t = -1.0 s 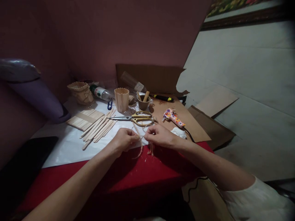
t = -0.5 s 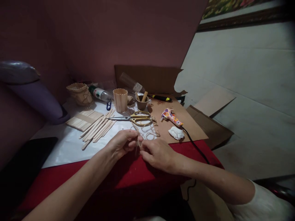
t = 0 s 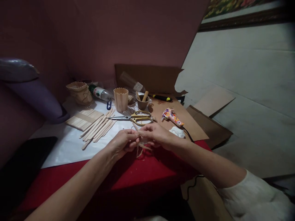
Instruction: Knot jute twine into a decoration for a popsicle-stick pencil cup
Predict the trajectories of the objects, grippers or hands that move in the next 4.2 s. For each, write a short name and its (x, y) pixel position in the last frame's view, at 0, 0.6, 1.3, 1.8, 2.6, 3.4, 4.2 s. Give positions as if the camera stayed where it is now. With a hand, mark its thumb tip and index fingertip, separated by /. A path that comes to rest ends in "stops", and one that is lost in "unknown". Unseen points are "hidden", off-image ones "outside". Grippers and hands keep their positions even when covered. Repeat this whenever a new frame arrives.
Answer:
left hand: (141, 137)/(138, 138) (140, 135)/(136, 138) (134, 139)/(135, 141) (137, 142)/(138, 143) (132, 137)/(130, 131) (141, 135)/(138, 141) (135, 143)/(130, 136)
right hand: (138, 133)/(139, 139) (138, 130)/(140, 139) (136, 138)/(142, 141) (136, 140)/(144, 141) (140, 133)/(142, 136) (140, 139)/(143, 141) (141, 137)/(144, 138)

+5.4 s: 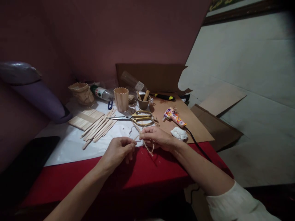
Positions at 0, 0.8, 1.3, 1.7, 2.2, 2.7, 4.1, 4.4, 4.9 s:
left hand: (139, 144)/(136, 148) (129, 131)/(129, 141) (157, 217)/(165, 218) unknown

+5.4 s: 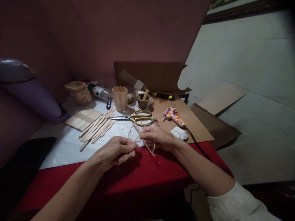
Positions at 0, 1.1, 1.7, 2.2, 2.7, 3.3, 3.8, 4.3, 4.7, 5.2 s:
left hand: (138, 145)/(136, 152) (136, 147)/(143, 156) (139, 150)/(138, 159) (139, 149)/(133, 156) unknown

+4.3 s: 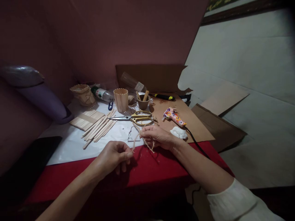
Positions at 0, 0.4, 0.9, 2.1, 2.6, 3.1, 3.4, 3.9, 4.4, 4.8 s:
braided jute twine strands: (140, 134) (140, 134) (140, 134) (140, 135) (139, 138) (139, 138) (138, 140) (136, 138) stops
left hand: (136, 152)/(129, 158) (134, 146)/(136, 151) (137, 149)/(141, 151) (142, 133)/(140, 141) (141, 137)/(137, 141) (140, 136)/(138, 141) (141, 135)/(138, 140) (139, 139)/(137, 140) (137, 140)/(136, 140) (139, 142)/(139, 136)
right hand: (141, 136)/(144, 137) (140, 136)/(145, 137) (141, 136)/(145, 137) (138, 137)/(142, 139) (142, 137)/(144, 141) (144, 138)/(147, 142) (142, 153)/(143, 156) (133, 132)/(138, 140) (136, 140)/(143, 142) (137, 141)/(142, 142)

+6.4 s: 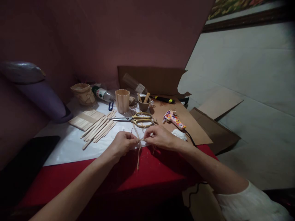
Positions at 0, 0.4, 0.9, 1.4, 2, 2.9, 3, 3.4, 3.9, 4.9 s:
left hand: (141, 139)/(138, 143) (141, 137)/(137, 141) (142, 137)/(137, 141) (140, 141)/(137, 143) (136, 147)/(137, 151) (141, 142)/(140, 148) (141, 142)/(139, 147) (141, 141)/(138, 145) (142, 141)/(139, 146) (137, 146)/(137, 150)
right hand: (147, 140)/(146, 142) (146, 137)/(149, 139) (140, 154)/(142, 157) (136, 135)/(138, 146) (136, 142)/(142, 146) (142, 143)/(147, 149) (145, 144)/(149, 149) (147, 140)/(151, 144) (144, 150)/(149, 157) (137, 143)/(144, 147)

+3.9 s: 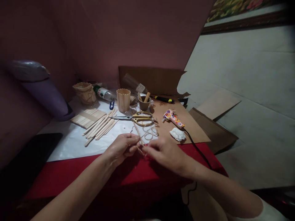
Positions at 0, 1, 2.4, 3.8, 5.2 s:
left hand: (143, 138)/(140, 143) (138, 143)/(137, 147) (143, 140)/(141, 144) (145, 141)/(139, 144) (138, 139)/(137, 139)
right hand: (145, 146)/(149, 153) (138, 140)/(144, 144) (150, 141)/(147, 140) (147, 145)/(152, 152) (140, 143)/(145, 143)

